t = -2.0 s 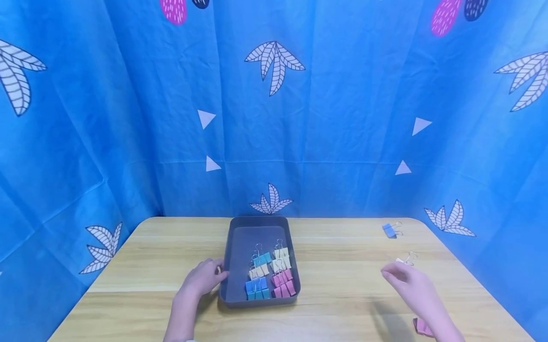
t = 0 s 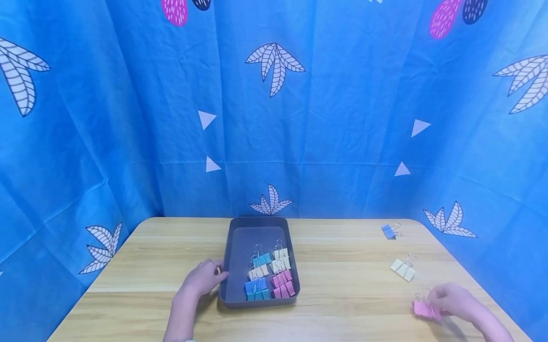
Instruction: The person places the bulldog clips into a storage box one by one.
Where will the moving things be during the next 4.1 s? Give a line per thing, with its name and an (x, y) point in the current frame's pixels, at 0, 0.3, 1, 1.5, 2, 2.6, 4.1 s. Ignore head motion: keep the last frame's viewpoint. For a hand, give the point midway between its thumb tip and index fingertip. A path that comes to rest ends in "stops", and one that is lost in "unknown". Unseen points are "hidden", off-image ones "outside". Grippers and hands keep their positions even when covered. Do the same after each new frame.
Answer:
pink bulldog clip: hidden (419, 301) (406, 292) (398, 287) (390, 283) (368, 270) (335, 252)

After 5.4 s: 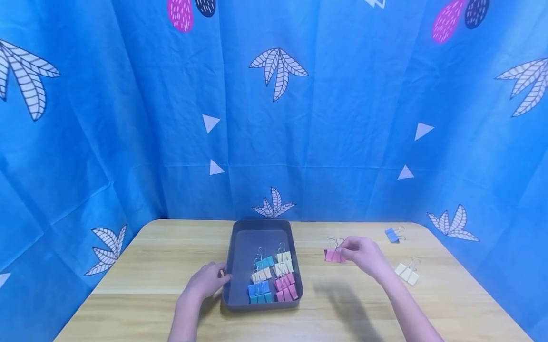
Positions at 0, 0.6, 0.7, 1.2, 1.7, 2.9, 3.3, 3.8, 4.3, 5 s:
pink bulldog clip: (335, 256) (321, 250) (317, 248) (306, 242) (299, 240) (286, 234) (282, 235) (281, 244) stops
right hand: (336, 252) (323, 247) (319, 244) (306, 238) (298, 237) (286, 231) (282, 231) (279, 240) (283, 243) (290, 232)

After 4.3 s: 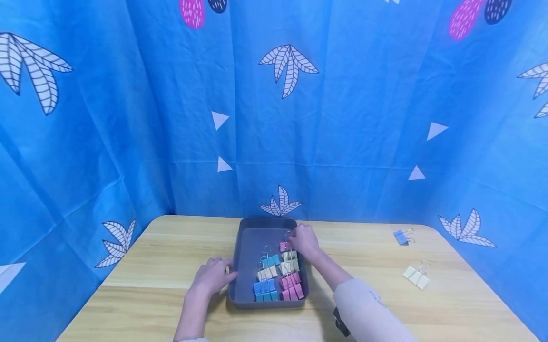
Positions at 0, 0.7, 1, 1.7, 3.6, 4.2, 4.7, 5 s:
right hand: (289, 242) (297, 231) (315, 223) (344, 225) (424, 276) (418, 275) unknown

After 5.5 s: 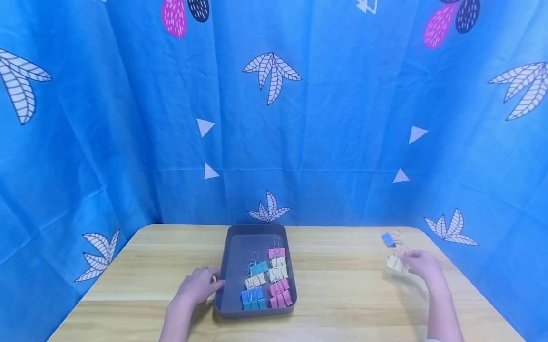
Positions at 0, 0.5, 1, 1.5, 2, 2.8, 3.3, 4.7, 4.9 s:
pale yellow bulldog clip: (397, 264) (385, 259) (369, 256) (358, 253) (347, 251) (332, 249) (322, 247) (290, 245) (285, 243)
right hand: (401, 257) (386, 253) (371, 251) (359, 249) (349, 245) (332, 243) (322, 241) (288, 237) (283, 236)

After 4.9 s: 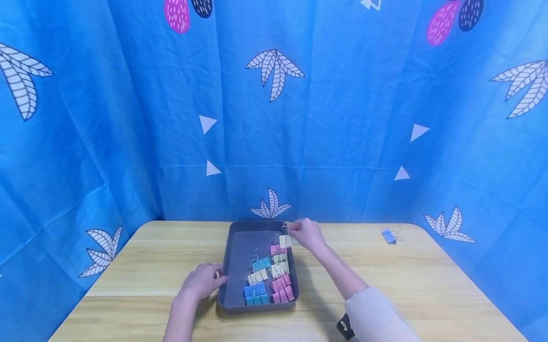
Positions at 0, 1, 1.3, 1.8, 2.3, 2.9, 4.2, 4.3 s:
pale yellow bulldog clip: (288, 240) (268, 239) (265, 243) (261, 251) stops
right hand: (285, 233) (264, 232) (261, 235) (257, 244) (256, 249) (261, 249) (300, 229) (305, 229)

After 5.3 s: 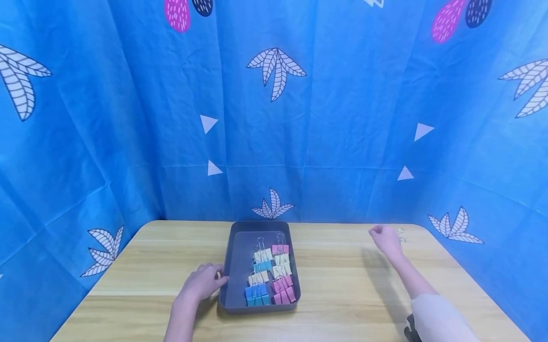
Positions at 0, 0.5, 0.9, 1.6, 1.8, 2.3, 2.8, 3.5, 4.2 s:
right hand: (369, 232) (394, 237) (399, 241) (395, 237) (393, 239) (392, 241) (392, 243) (395, 241) (390, 238)

